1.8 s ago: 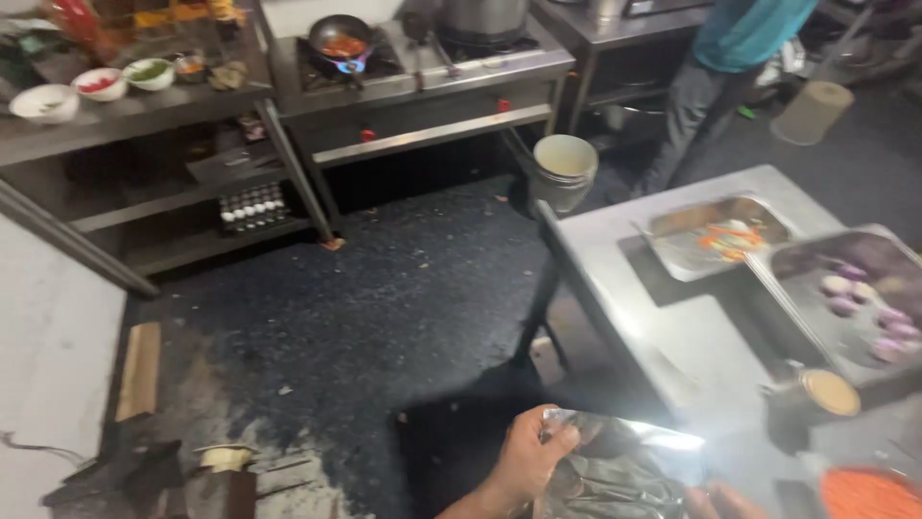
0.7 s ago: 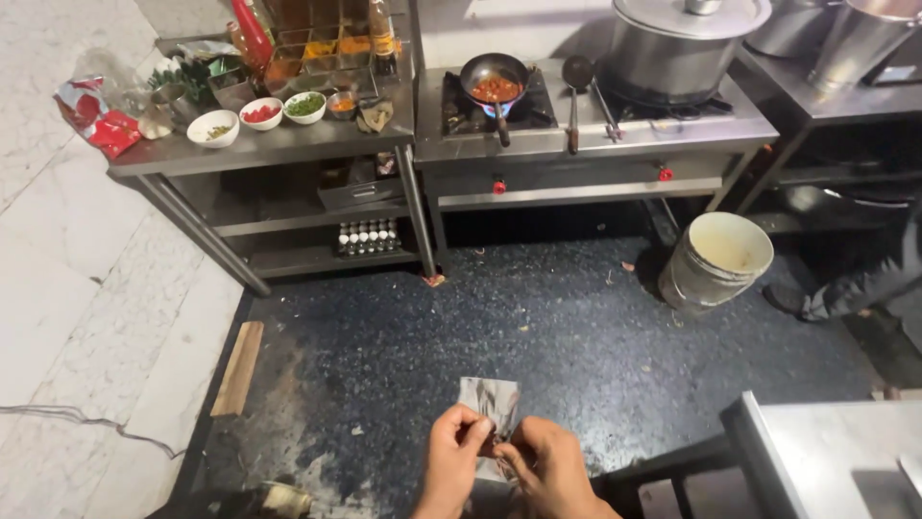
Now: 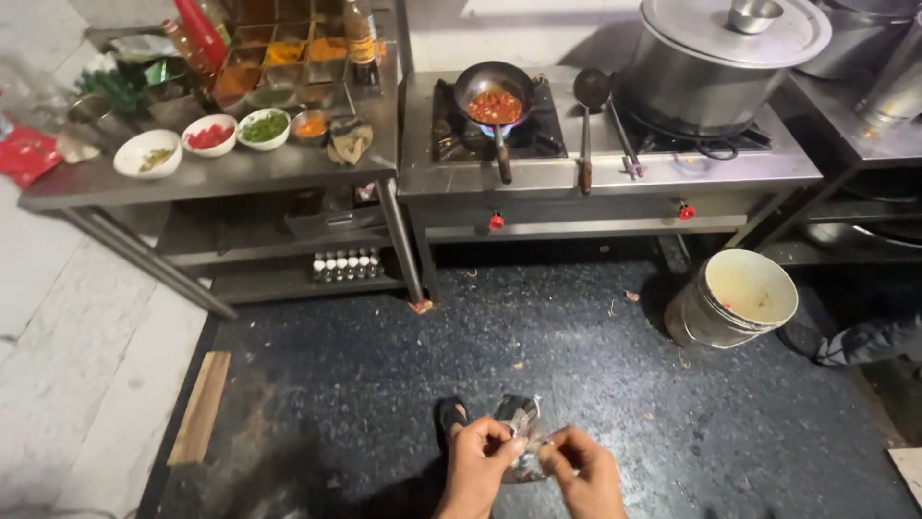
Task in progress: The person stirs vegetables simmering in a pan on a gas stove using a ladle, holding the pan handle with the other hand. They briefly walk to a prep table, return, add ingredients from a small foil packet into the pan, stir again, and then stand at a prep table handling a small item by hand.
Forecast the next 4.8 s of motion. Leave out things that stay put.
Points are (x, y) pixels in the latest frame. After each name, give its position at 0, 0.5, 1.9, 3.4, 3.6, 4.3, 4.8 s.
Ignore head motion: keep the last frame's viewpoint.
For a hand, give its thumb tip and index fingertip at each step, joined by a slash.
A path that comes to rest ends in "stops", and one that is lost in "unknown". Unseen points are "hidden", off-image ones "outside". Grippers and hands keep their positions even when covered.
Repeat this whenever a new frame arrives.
silver foil pouch: (520, 435) (503, 317) (442, 169) (312, 202) (325, 223) (372, 237) (453, 246)
long metal ladle with wooden handle: (588, 125) (588, 125) (588, 125) (588, 125) (588, 125) (588, 125) (531, 95)
pinch of chopped green herbs: hidden hidden hidden (300, 58) outside (443, 73) (443, 73)
left hand: (521, 444)/(512, 443) (474, 318)/(464, 318) (444, 164)/(447, 175) (293, 202)/(306, 202) (303, 220)/(318, 224) (352, 230)/(361, 234) (444, 232)/(447, 226)
right hand: (547, 452)/(549, 450) (536, 324)/(543, 316) (467, 188)/(458, 180) (326, 78)/(322, 70) (398, 5)/outside (485, 95)/(483, 85) (536, 183)/(538, 184)

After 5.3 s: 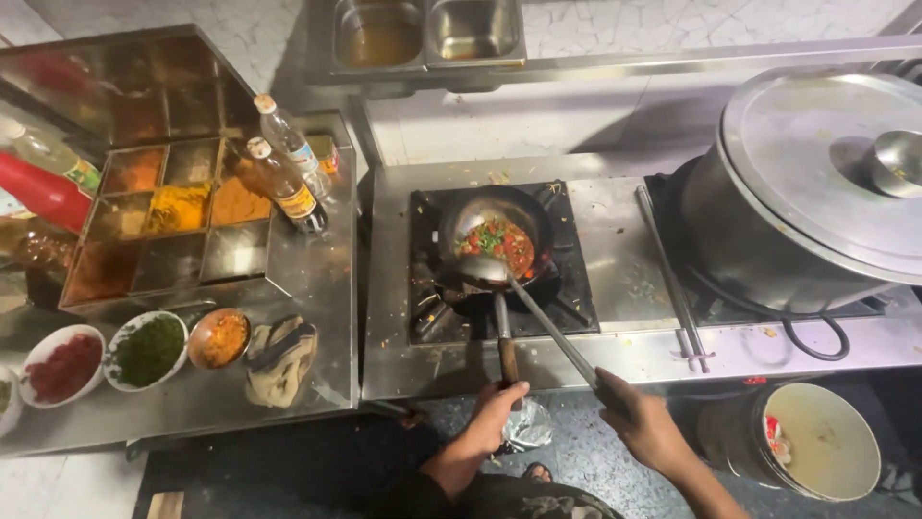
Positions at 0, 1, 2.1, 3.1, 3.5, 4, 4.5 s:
silver foil pouch: (526, 427) (464, 415) (415, 397) (492, 384) (511, 361) (478, 375) (442, 372)
long metal ladle with wooden handle: (536, 313) (516, 280) (508, 282) (533, 247) (533, 247) (533, 247) (541, 239)
black wok with wooden handle: (496, 239) (438, 235) (460, 231) (490, 187) (517, 165) (502, 177) (468, 187)
left hand: (523, 381)/(521, 391) (465, 367)/(462, 383) (423, 349)/(423, 363) (493, 342)/(497, 351) (513, 332)/(516, 341) (498, 338)/(497, 350) (455, 333)/(444, 346)
right hand: (602, 404)/(603, 360) (523, 379)/(534, 341) (557, 360)/(555, 317) (515, 366)/(508, 369) (504, 405)/(496, 411) (573, 323)/(529, 333) (534, 320)/(546, 298)

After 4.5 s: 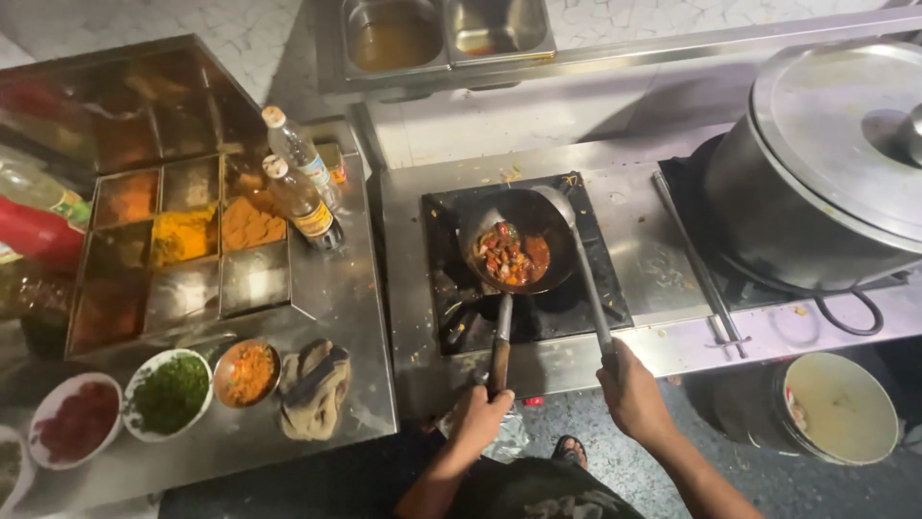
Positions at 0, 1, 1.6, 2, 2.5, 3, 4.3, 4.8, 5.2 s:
silver foil pouch: (501, 432) (487, 463) (484, 293) (529, 287) (530, 272) (525, 279) (503, 285) (537, 276) (526, 264)
long metal ladle with wooden handle: (588, 281) (599, 342) (593, 325) (601, 310) (600, 307) (589, 315) (598, 318) (597, 315) (588, 307)
black wok with wooden handle: (517, 241) (559, 280) stops
left hand: (511, 390)/(498, 403) (479, 435)/(475, 434) (479, 288)/(463, 279) (513, 271)/(502, 260) (519, 264)/(509, 251) (516, 268)/(505, 261) (500, 279)/(495, 259) (529, 261)/(514, 237) (526, 251)/(506, 229)
right hand: (597, 374)/(605, 347) (670, 413)/(648, 408) (679, 440)/(644, 408) (650, 435)/(632, 401) (634, 434)/(621, 398) (624, 439)/(614, 393) (649, 435)/(628, 390) (633, 451)/(628, 392) (625, 443)/(624, 381)

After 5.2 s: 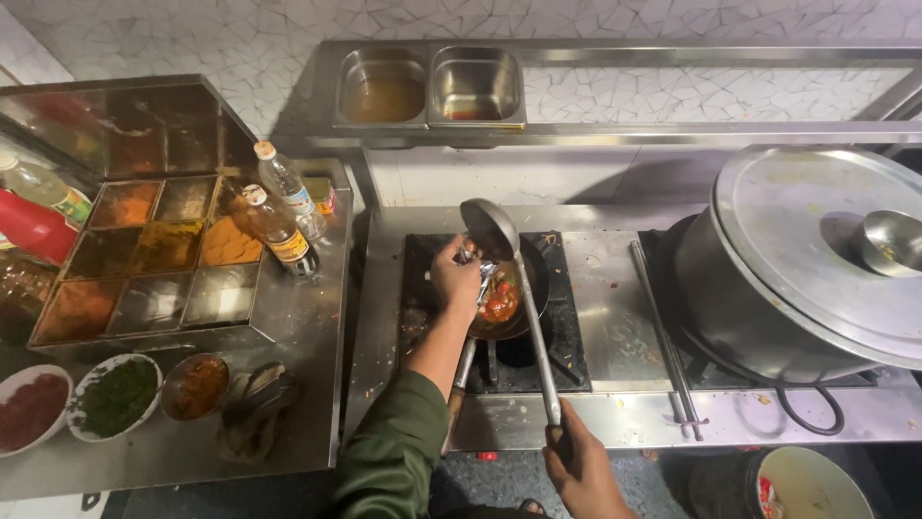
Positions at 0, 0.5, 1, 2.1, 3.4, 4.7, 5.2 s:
silver foil pouch: (478, 271) (470, 267) (401, 309) (395, 325) (372, 360) stops
long metal ladle with wooden handle: (533, 320) (551, 306) (560, 334) (549, 335) (496, 350) (503, 343) (504, 358)
black wok with wooden handle: (498, 288) (498, 288) (498, 288) (498, 288) (477, 289) stops
left hand: (478, 258)/(461, 235) (464, 267)/(451, 236) (393, 292)/(393, 266) (392, 286)/(391, 274) (475, 406)/(462, 402) (459, 417)/(451, 419) (477, 402)/(471, 409)
right hand: (546, 456)/(555, 395) (555, 453)/(563, 400) (568, 435)/(562, 403) (561, 441)/(565, 428) (528, 427)/(524, 424) (561, 422)/(553, 413) (542, 456)/(531, 437)

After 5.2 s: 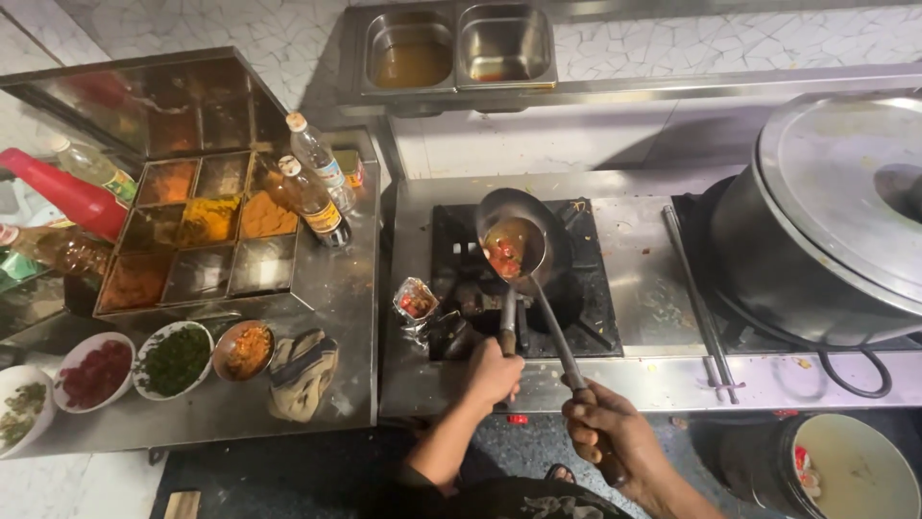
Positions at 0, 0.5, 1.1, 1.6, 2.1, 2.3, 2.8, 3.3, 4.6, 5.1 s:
silver foil pouch: (413, 307) (413, 307) (413, 307) (413, 307) (413, 307) (413, 307) (413, 307) (411, 271) (418, 267) (423, 272)
long metal ladle with wooden handle: (547, 316) (565, 307) (548, 323) (585, 312) (589, 302) (578, 305) (564, 288) (505, 311) stops
black wok with wooden handle: (521, 242) (516, 252) (537, 259) (513, 250) (531, 254) (541, 230) (524, 247) (533, 232) stops
left hand: (521, 360)/(515, 366) (497, 379)/(491, 378) (513, 383)/(505, 386) (494, 376)/(489, 378) (513, 382)/(508, 382) (532, 362)/(525, 363) (511, 370)/(507, 371) (432, 278)/(422, 276) (441, 269)/(438, 270) (440, 275)/(438, 274)
right hand: (584, 410)/(574, 393) (616, 387)/(586, 364) (617, 414)/(579, 389) (610, 414)/(603, 393) (624, 391)/(619, 384) (594, 408)/(598, 394) (622, 377)/(589, 353) (545, 417)/(536, 382) (526, 440)/(530, 391) (542, 438)/(544, 394)

